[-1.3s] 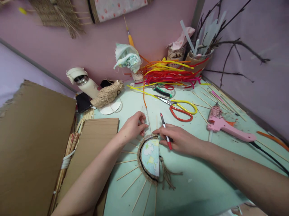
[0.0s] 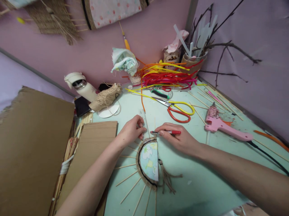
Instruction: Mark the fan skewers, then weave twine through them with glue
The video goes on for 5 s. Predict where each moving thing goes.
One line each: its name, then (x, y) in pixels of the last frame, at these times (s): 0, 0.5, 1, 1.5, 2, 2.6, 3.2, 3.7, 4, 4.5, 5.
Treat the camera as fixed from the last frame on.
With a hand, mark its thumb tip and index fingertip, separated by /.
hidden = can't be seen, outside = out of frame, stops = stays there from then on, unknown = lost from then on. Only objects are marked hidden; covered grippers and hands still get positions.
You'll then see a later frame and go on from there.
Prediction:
red pen: (166, 132) (165, 133) (165, 132) (165, 132) (166, 132) (169, 129) (164, 132) (164, 132) (164, 132) (165, 132) (171, 128)
right hand: (160, 131)/(155, 133) (159, 131)/(154, 133) (159, 131)/(154, 133) (160, 131)/(155, 133) (159, 131)/(154, 133) (160, 135)/(158, 131) (158, 149)/(156, 136) (158, 150)/(156, 136) (158, 150)/(156, 136) (160, 144)/(156, 136) (166, 126)/(159, 128)

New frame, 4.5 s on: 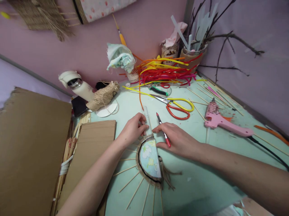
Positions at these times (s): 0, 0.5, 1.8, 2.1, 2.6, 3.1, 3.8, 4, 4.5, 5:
red pen: (163, 130) (170, 126) (167, 125) stops
right hand: (159, 142)/(155, 134) (164, 124)/(157, 127) (162, 123)/(157, 130) stops

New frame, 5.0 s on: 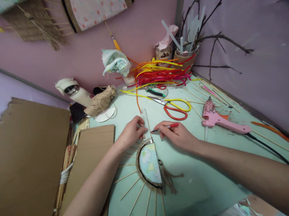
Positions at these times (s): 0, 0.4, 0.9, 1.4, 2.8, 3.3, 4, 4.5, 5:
semicircular fan with skewers: (149, 164) (149, 164) (149, 164) (149, 164) (149, 164) (149, 164) (153, 155) (150, 132) (138, 141)
red pen: (165, 128) (165, 128) (165, 128) (166, 127) (166, 121) (164, 128) (167, 132) (173, 121) (167, 127)
clear plastic ruler: (146, 124) (146, 124) (146, 124) (146, 124) (159, 119) stops
left hand: (148, 129)/(144, 124) (148, 129)/(144, 124) (148, 129)/(144, 125) (148, 128)/(143, 124) (117, 184)/(115, 176) (113, 212)/(106, 199) (104, 211)/(101, 194) (144, 190)/(136, 179) unknown
right hand: (159, 126)/(154, 132) (159, 126)/(154, 132) (159, 126)/(154, 132) (160, 124)/(158, 134) (162, 126)/(166, 124) (157, 136)/(163, 133) (156, 148)/(165, 137) (171, 134)/(176, 124) (164, 139)/(167, 135)

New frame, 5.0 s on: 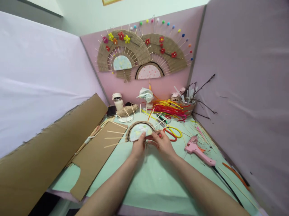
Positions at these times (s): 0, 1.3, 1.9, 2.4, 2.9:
semicircular fan with skewers: (140, 131) (128, 139) (130, 140) (132, 145) (133, 142)
red pen: (159, 134) (151, 132) stops

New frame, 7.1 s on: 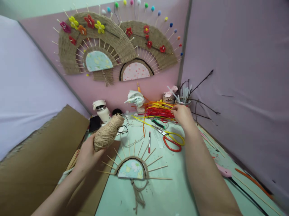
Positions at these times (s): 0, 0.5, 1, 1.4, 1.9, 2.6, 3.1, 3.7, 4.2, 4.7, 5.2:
spool of jute twine: (108, 132) (111, 132) (122, 146) (130, 156) (128, 155) (123, 146) stops
black yarn ball: (117, 112) (117, 112) (117, 112) (117, 112) (114, 111) (91, 125) (75, 117) (62, 97) (97, 129) (102, 109) (112, 122)
right hand: (171, 111)/(170, 111) (131, 129)/(127, 114) (133, 113)/(130, 111) (118, 116)/(121, 110) (114, 115)/(116, 108) (106, 128)/(106, 121) (91, 140)/(98, 144) (96, 110)/(100, 117) (100, 107)/(106, 114) (111, 111)/(113, 109) (110, 120)/(108, 119)

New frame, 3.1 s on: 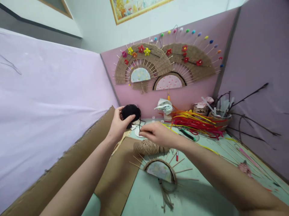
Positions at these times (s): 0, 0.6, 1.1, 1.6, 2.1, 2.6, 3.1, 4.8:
spool of jute twine: (150, 147) (150, 147) (150, 147) (150, 147) (150, 147) (150, 147) (150, 147) (144, 120)
black yarn ball: (131, 113) (132, 99) (148, 124) (149, 110) (151, 122) (195, 85) (200, 101) (200, 101)
left hand: (134, 115)/(128, 108) (135, 107)/(130, 93) (143, 124)/(146, 109) (151, 117)/(140, 108) (149, 128)/(150, 122) (136, 137)/(135, 129) (136, 139)/(137, 131) (147, 125)/(140, 118)
right hand: (140, 132)/(144, 136) (149, 110)/(149, 116) (152, 109)/(154, 114) (152, 113)/(154, 111) (151, 120)/(148, 119) (190, 91)/(201, 81) (196, 86)/(201, 85) (236, 135)/(227, 148)

